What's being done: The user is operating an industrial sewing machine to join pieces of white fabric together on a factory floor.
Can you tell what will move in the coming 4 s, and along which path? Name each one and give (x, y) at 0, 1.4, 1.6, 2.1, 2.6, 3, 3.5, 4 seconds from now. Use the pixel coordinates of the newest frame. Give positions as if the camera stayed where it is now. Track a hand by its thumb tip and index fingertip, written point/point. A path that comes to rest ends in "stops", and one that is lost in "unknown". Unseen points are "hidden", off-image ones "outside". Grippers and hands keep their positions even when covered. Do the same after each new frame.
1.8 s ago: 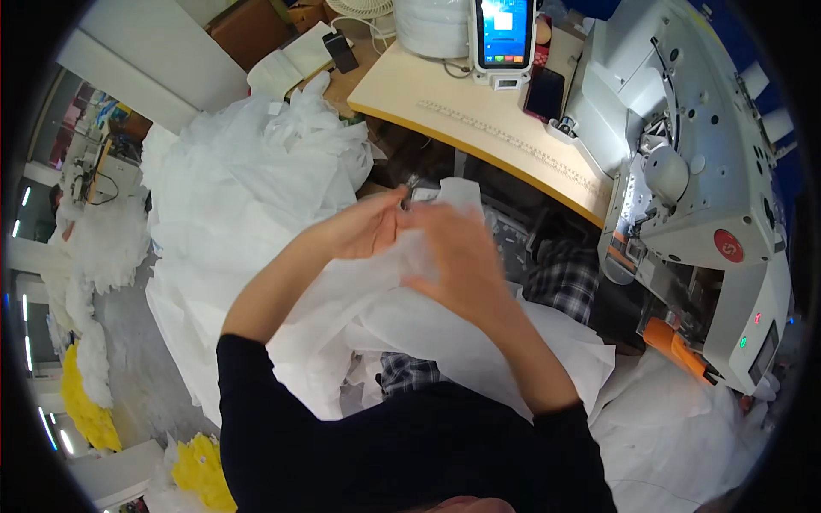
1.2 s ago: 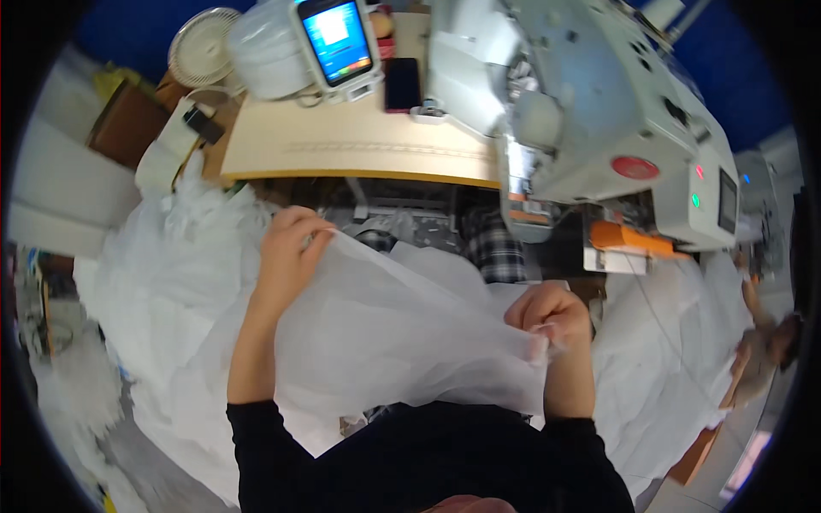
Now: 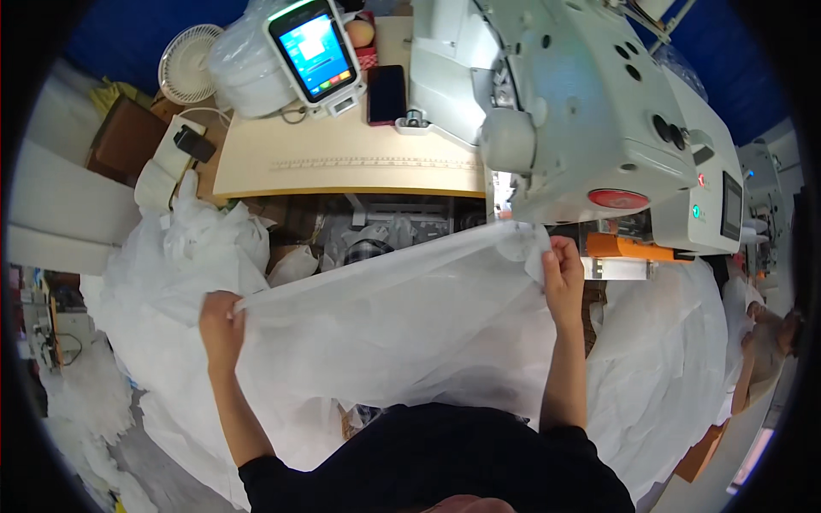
sheer white fabric piece: (398, 321) (454, 301) (447, 307) (401, 320) (422, 329) (424, 313) (452, 303) (429, 320)
left hand: (228, 309)/(233, 304) (318, 237)/(313, 243) (281, 290)/(282, 287) (225, 343)/(227, 331) (260, 283)/(266, 282) (273, 259)/(264, 268) (314, 233)/(309, 236) (267, 312)/(271, 307)
right hand: (550, 242)/(550, 241) (624, 223)/(629, 228) (618, 224)/(626, 222) (546, 254)/(561, 245) (570, 272)/(574, 270) (580, 240)/(589, 252) (625, 227)/(633, 233) (588, 233)/(598, 224)

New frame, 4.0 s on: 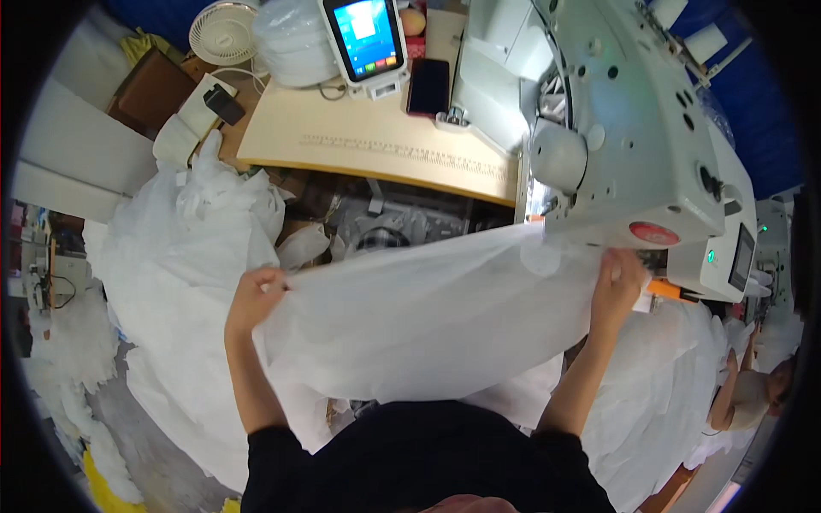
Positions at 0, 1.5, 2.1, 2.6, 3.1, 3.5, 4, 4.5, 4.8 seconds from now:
sheer white fabric piece: (443, 318) (471, 309) (462, 294) (431, 294) (460, 314) (498, 298) (530, 333) hidden hidden
sheer white fabric piece: hidden hidden hidden (287, 278) (280, 314) (269, 325) (298, 337) (451, 322) (449, 312)
left hand: (276, 285)/(281, 280) (371, 213)/(355, 213) (208, 285)/(197, 277) (311, 214)/(317, 221) (307, 233)/(314, 244) (303, 241)/(316, 257) (314, 365)/(314, 345) (367, 250)/(367, 252) (340, 254)/(344, 253)
right hand: (607, 258)/(617, 251) (636, 281)/(638, 290) (657, 268)/(653, 269) (515, 314)/(521, 302) (544, 388)/(553, 370) (568, 345)/(582, 330) (424, 333)/(428, 317) (584, 337)/(576, 333) (574, 271)/(570, 283)

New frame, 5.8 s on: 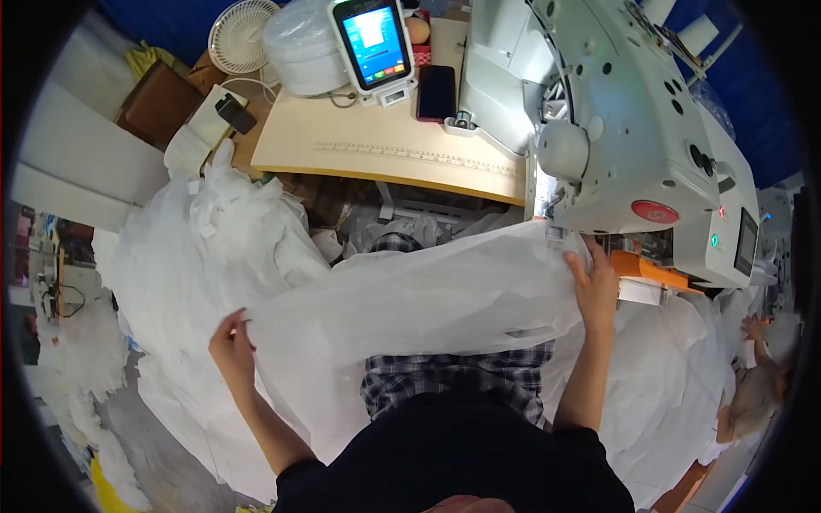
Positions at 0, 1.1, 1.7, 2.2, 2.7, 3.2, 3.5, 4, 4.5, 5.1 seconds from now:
sheer white fabric piece: (410, 301) (540, 278) (490, 252) (403, 285) (498, 286) (528, 288) (534, 263) (459, 268) (428, 290) (503, 289)
left hand: (247, 321)/(250, 316) (340, 227)/(327, 238) (279, 275)/(284, 275) (256, 235)/(253, 235) (337, 229)/(334, 229) (357, 227)/(339, 238) (367, 220)/(356, 226) (260, 272)/(257, 271) (265, 229)/(265, 228) (314, 233)/(314, 235)
right hand: (572, 251)/(581, 247) (639, 251)/(644, 259) (620, 254)/(634, 242) (570, 244)/(587, 235) (618, 285)/(615, 293) (634, 256)/(637, 266) (645, 239)/(648, 245) (604, 250)/(619, 238) (555, 247)/(573, 234) (622, 257)/(624, 263)

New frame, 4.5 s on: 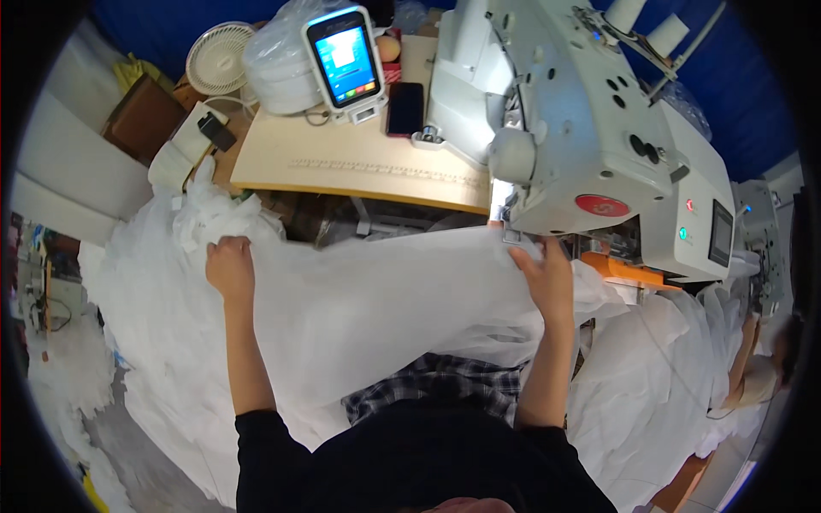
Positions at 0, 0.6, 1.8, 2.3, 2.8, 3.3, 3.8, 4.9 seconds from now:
sheer white fabric piece: (385, 301) (452, 299) (416, 307) (495, 348) (576, 363) hidden hidden hidden
sheer white fabric piece: hidden hidden (255, 320) (263, 309) (309, 322) (461, 345) (449, 326) (395, 316)
left hand: (244, 246)/(244, 245) (290, 250)/(290, 251) (302, 353)/(291, 338) (261, 271)/(252, 261) (278, 321)/(278, 333) (399, 304)/(400, 301) (376, 270)/(376, 273) (221, 301)/(224, 294)
right hand: (522, 256)/(541, 243) (591, 262)/(594, 268) (532, 305)/(541, 288) (591, 418)/(597, 414) (350, 301)/(343, 250) (574, 317)/(579, 314) (551, 265)/(551, 284) (539, 257)/(543, 246)

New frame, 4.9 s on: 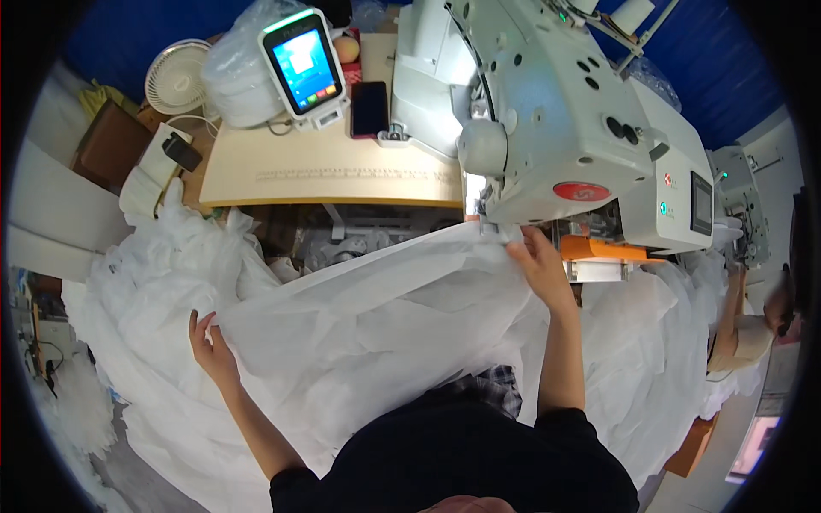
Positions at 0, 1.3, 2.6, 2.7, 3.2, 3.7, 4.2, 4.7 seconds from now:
sheer white fabric piece: (378, 321) (455, 285) (407, 332) (418, 324) (452, 310) (434, 299) (398, 313) (422, 322)
left hand: (204, 325)/(206, 318) (284, 276)/(285, 277) (257, 275)/(254, 274) (249, 263)/(246, 265) (289, 259)/(281, 270) (260, 298)/(260, 299) (223, 305)/(228, 308) (281, 278)/(284, 277)
right hand: (518, 245)/(520, 233) (591, 226)/(599, 227) (559, 287)/(555, 284) (568, 275)/(569, 270) (595, 234)/(600, 242) (589, 232)/(596, 228) (514, 254)/(529, 247) (561, 282)/(557, 284)

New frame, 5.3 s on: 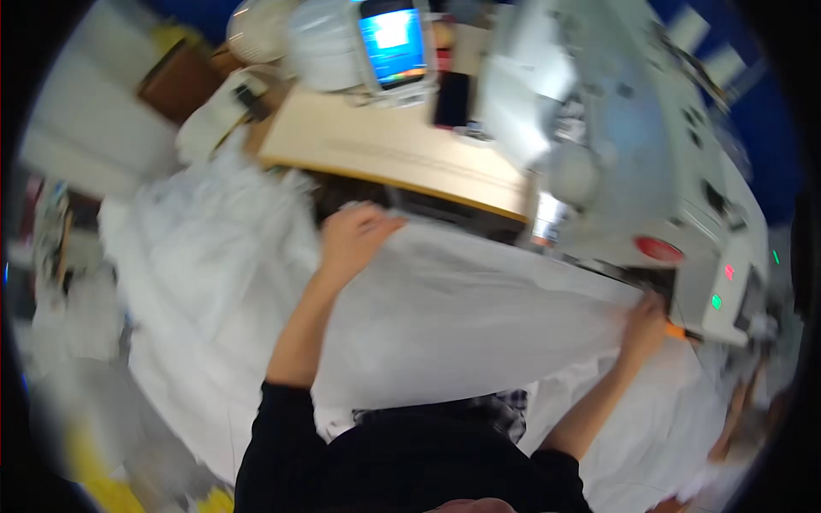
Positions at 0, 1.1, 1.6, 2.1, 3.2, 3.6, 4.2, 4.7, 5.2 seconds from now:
sheer white fabric piece: (468, 321) (460, 323) (574, 367) (589, 397) hidden hidden hidden hidden hidden
sheer white fabric piece: hidden (232, 335) (312, 342) (346, 356) (442, 330) (439, 311) (396, 327) (431, 343) (460, 332)
left hand: (389, 226)/(379, 230) (216, 251)/(189, 245) (366, 329)/(363, 308) (323, 345)/(313, 320) (413, 256)/(417, 258) (370, 246)/(369, 240) (251, 280)/(255, 286) (306, 250)/(308, 253) (347, 245)/(340, 248)
right hand: (649, 291)/(650, 300) (555, 344)/(566, 327) (545, 360)/(549, 357) (359, 331)/(358, 310) (578, 281)/(576, 288) (574, 268)/(568, 279) (587, 275)/(588, 275) (597, 320)/(602, 320) (634, 289)/(638, 302)

